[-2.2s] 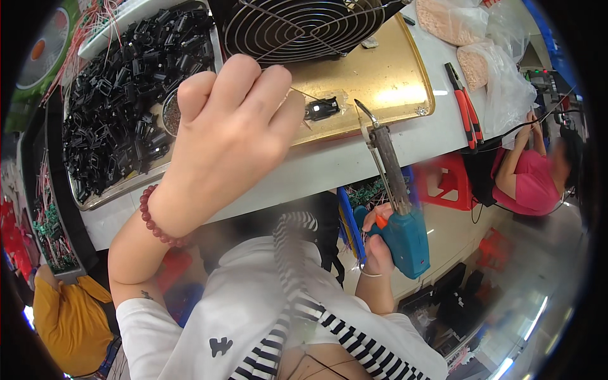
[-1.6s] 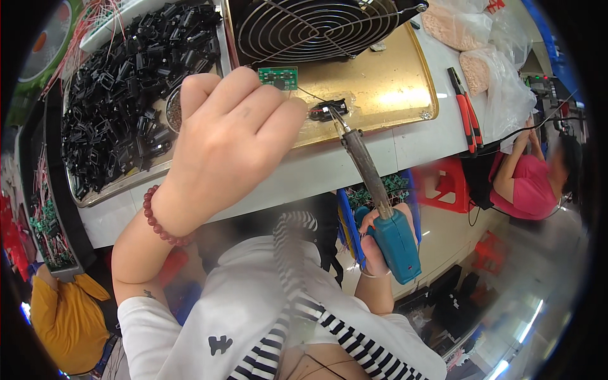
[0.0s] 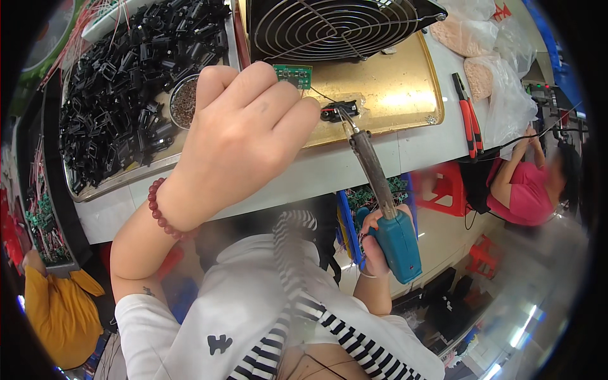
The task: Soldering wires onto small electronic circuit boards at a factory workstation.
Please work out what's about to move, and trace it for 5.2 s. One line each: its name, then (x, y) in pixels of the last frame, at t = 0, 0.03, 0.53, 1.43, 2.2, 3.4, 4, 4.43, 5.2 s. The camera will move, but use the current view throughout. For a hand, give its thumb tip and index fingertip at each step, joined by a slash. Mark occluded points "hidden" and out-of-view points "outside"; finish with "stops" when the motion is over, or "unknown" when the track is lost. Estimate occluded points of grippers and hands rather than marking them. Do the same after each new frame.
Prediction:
teal soldering gun: (393, 231) (394, 231) (393, 229) (394, 231) (408, 232) (413, 215) (415, 214) (410, 230) (412, 229)
green circuit board with wires and attached black housing: (293, 77) (292, 77) (292, 77) (295, 78) (292, 77) (21, 139) hidden hidden hidden
left hand: (292, 117)/(302, 112) (291, 117)/(301, 112) (290, 121)/(295, 116) (293, 117)/(300, 114) (284, 108)/(270, 61) unknown
right hand: (361, 239)/(375, 219) (361, 238)/(375, 219) (360, 236)/(374, 216) (364, 239)/(372, 219) (379, 237)/(385, 213) (379, 229)/(394, 197) (384, 228)/(396, 196) (375, 240)/(396, 203) (385, 242)/(395, 207)

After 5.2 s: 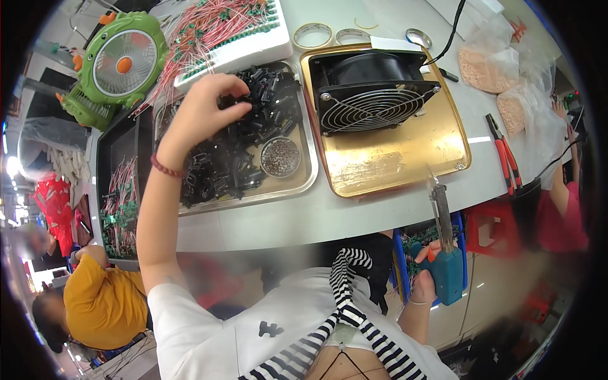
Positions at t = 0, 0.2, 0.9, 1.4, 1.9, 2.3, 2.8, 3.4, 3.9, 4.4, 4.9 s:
small black plastic housing: hidden hidden hidden (300, 209) (313, 211) (354, 174) (348, 176) stops
left hand: (244, 106)/(241, 94) (250, 112)/(248, 101) (310, 225)/(310, 213) (303, 233)/(308, 215) (302, 221)/(306, 212) (334, 182)/(342, 174) (282, 166)/(288, 150) (212, 144)/(210, 136) (244, 144)/(244, 133) (310, 220)/(311, 207) (311, 209)/(311, 203)

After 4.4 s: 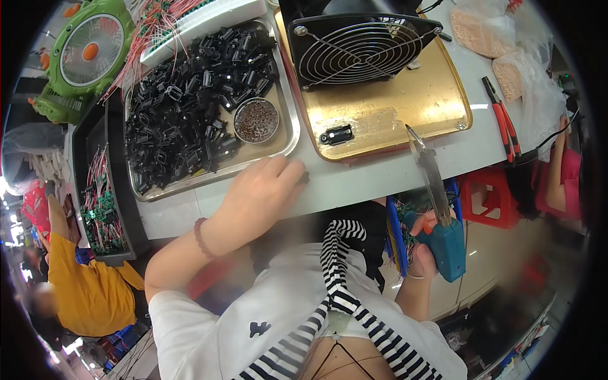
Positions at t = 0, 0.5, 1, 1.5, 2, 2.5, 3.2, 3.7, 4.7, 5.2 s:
teal soldering gun: (447, 237) (448, 234) (449, 234) (450, 232) (456, 237) (460, 231) (459, 117) (476, 137) stops
small black plastic housing: (303, 178) (307, 171) (306, 166) (308, 166) (376, 129) (384, 123) stops
dark metal tweezers: (445, 36) (445, 36) (445, 36) (445, 36) (445, 36) (445, 36) (445, 36) (445, 36) (523, 100) (411, 193)
left hand: (296, 191)/(295, 176) (296, 178)/(296, 171) (301, 184)/(299, 172) (297, 183)/(299, 170) (348, 140)/(356, 133) (357, 138)/(365, 128) (278, 227)/(291, 225) (279, 224)/(290, 222) (255, 168)/(221, 124) (265, 142)/(234, 93)
right hand: (421, 248)/(427, 216) (425, 246)/(430, 213) (424, 244)/(429, 213) (427, 243)/(427, 219) (432, 246)/(436, 215) (438, 241)/(442, 212) (461, 145)/(475, 120) (475, 191)/(484, 164) (518, 126)/(511, 95) (424, 219)/(417, 204)

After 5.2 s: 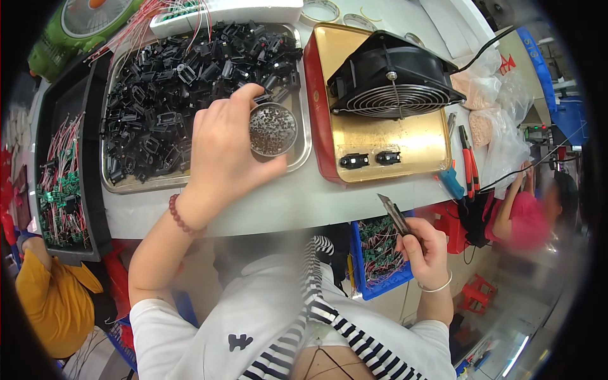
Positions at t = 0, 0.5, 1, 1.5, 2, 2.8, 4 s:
round metal tin of tiny parts: (272, 130) (276, 220) (285, 232) (289, 235) (292, 238) (273, 214) (271, 211)
dark metal tweezers: (395, 216) (360, 233) (342, 237) (340, 226) (334, 229) (381, 207) (412, 198)
left hand: (273, 151)/(262, 94) (283, 253)/(274, 187) (290, 258)/(280, 201) (297, 269)/(288, 206) (301, 270)/(291, 208) (284, 234)/(267, 189) (285, 231)/(261, 189)
right hand: (404, 238)/(399, 225) (376, 244)/(374, 234) (364, 244)/(356, 226) (357, 236)/(349, 218) (352, 237)/(342, 219) (387, 216)/(381, 198) (412, 214)/(412, 193)

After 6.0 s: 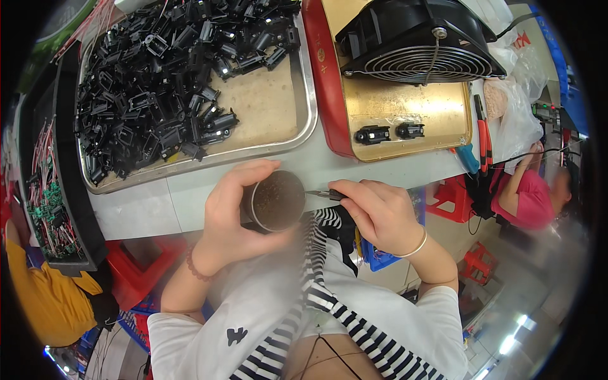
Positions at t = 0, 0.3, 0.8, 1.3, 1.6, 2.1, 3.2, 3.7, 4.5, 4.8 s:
round metal tin of tiny parts: (277, 200) (278, 200) (277, 201) (269, 198) (275, 188) (263, 178) (282, 185) stops
dark metal tweezers: (329, 195) (329, 194) (330, 194) (319, 193) (355, 197) hidden (433, 208) (425, 217) (417, 211) (415, 209)
left hand: (289, 226)/(269, 171) (290, 225)/(269, 170) (291, 227)/(267, 173) (278, 218)/(250, 168) (273, 199)/(256, 156) (267, 190)/(240, 148) (213, 214)/(237, 214) (206, 207)/(223, 190) (206, 229)/(203, 189) (206, 244)/(204, 206)
right hand: (347, 202)/(337, 186) (347, 202)/(337, 185) (348, 201)/(338, 185) (338, 207)/(330, 189) (365, 216)/(363, 196) (389, 226)/(389, 212) (435, 212)/(423, 202) (427, 218)/(419, 207) unknown

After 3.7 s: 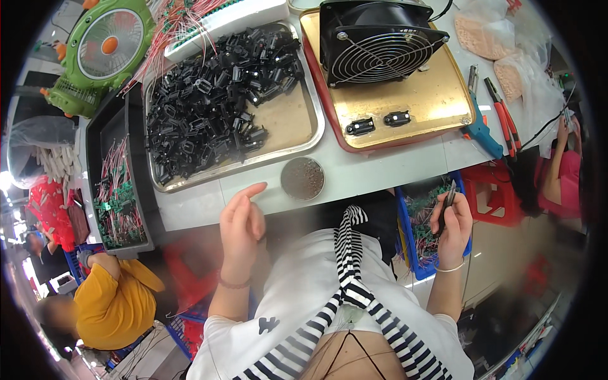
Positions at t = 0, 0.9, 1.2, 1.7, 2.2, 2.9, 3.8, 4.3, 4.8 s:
teal soldering gun: (480, 131) (480, 131) (480, 131) (480, 131) (480, 131) (482, 132) (500, 157) (393, 254) (311, 217)
dark metal tweezers: (447, 206) (438, 201) (436, 199) (473, 48) hidden hidden hidden hidden hidden
left hand: (249, 200)/(262, 187) (250, 221)/(248, 189) (250, 235)/(250, 203) (245, 222)/(242, 180) (247, 233)/(245, 193) (260, 220)/(249, 176) (261, 227)/(262, 226) (413, 253)/(426, 193) (377, 237)/(383, 217)

